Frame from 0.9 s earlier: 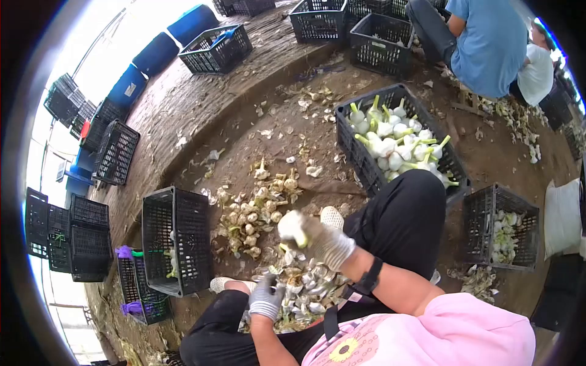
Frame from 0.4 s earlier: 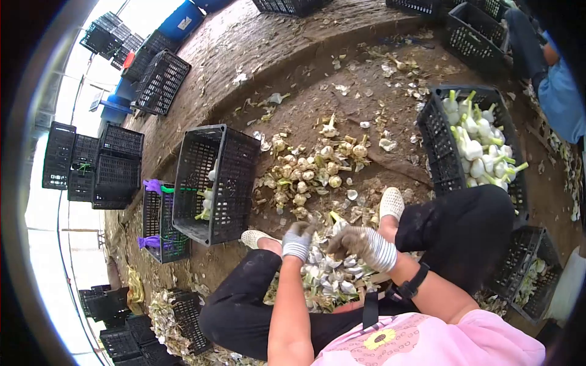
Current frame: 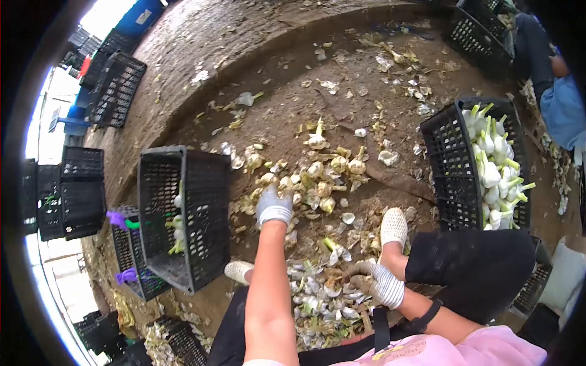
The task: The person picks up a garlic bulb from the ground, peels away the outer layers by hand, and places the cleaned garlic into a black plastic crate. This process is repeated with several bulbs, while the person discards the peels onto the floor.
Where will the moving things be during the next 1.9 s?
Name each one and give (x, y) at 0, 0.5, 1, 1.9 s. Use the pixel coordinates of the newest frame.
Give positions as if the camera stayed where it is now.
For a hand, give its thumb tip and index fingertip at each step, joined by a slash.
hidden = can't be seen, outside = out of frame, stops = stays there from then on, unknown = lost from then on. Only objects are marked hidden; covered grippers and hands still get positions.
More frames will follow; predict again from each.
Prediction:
brownish garlic bulb with stem: (285, 187) (329, 255) (362, 319) (358, 323)
left hand: (289, 195)/(275, 190) (325, 259)/(323, 236) (372, 326)/(355, 315) (363, 332)/(341, 316)
right hand: (353, 279)/(347, 279) (368, 261)/(357, 258) (374, 307)/(365, 302) (375, 321)/(367, 314)

